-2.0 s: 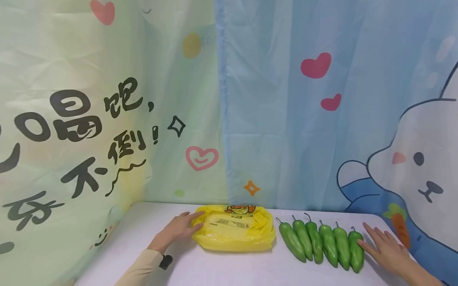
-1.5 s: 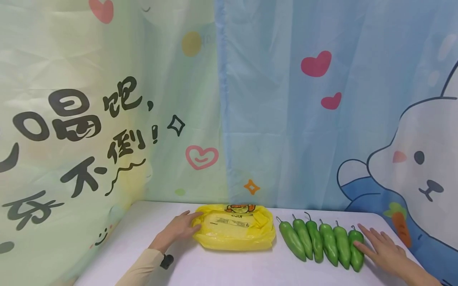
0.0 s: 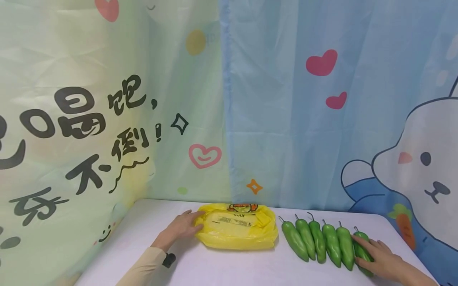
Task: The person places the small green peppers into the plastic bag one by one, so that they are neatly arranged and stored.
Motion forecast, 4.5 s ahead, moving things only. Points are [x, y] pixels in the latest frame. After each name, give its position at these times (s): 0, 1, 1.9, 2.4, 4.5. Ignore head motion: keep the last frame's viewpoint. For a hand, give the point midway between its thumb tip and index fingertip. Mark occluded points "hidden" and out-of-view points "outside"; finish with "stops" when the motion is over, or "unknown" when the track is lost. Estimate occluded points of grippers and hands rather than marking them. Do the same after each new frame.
small green pepper: [363, 253] [366, 253] [365, 249] [364, 245] [339, 232]
right hand: [354, 247] [357, 247] [355, 242] [355, 239] [330, 226]

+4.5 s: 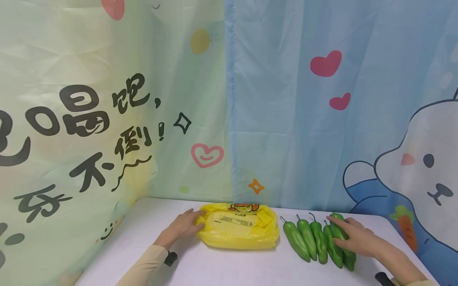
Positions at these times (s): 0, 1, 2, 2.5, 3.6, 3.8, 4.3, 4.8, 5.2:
small green pepper: [340, 233] [322, 229] [308, 225] [300, 223] [284, 220] [280, 219] [272, 219] [263, 217] [254, 217]
right hand: [331, 226] [315, 223] [302, 218] [295, 217] [278, 214] [276, 213] [268, 212] [259, 211] [250, 212]

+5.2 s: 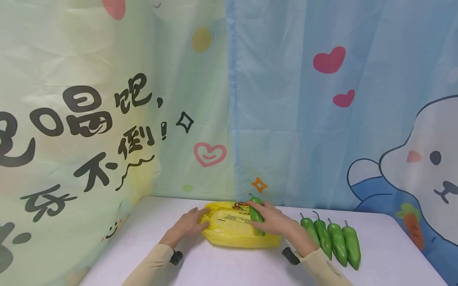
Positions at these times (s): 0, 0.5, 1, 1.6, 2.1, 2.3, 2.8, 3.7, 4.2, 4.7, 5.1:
small green pepper: [257, 216] [247, 219] [238, 219] [231, 219] [225, 220] [223, 219] stops
right hand: [253, 210] [244, 212] [236, 212] [230, 215] [225, 216] [223, 216] stops

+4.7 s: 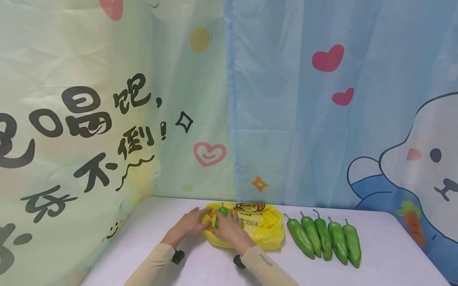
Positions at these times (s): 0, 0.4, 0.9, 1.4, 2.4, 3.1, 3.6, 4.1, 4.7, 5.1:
right hand: [220, 217] [220, 216] [221, 214] [224, 211] [238, 208] [250, 212] [259, 216] [267, 218] [280, 218] [287, 219]

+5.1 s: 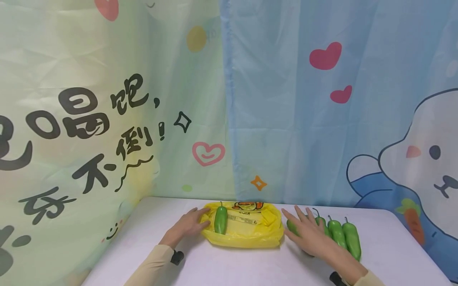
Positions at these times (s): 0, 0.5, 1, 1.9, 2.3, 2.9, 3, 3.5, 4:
right hand: [287, 218] [297, 220] [305, 221] [328, 224] [338, 230] [346, 238] [347, 238] stops

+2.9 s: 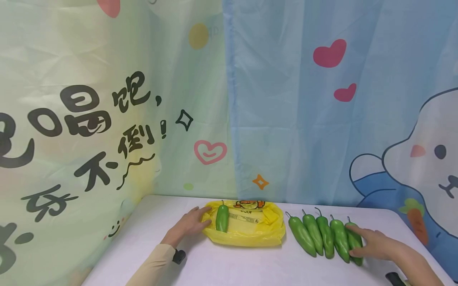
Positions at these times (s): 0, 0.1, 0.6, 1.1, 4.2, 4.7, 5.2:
small green pepper: [355, 242] [355, 242] [357, 244] [359, 243] [351, 232] [343, 231] [336, 230]
right hand: [349, 238] [349, 238] [350, 241] [352, 240] [343, 229] [336, 227] [329, 224]

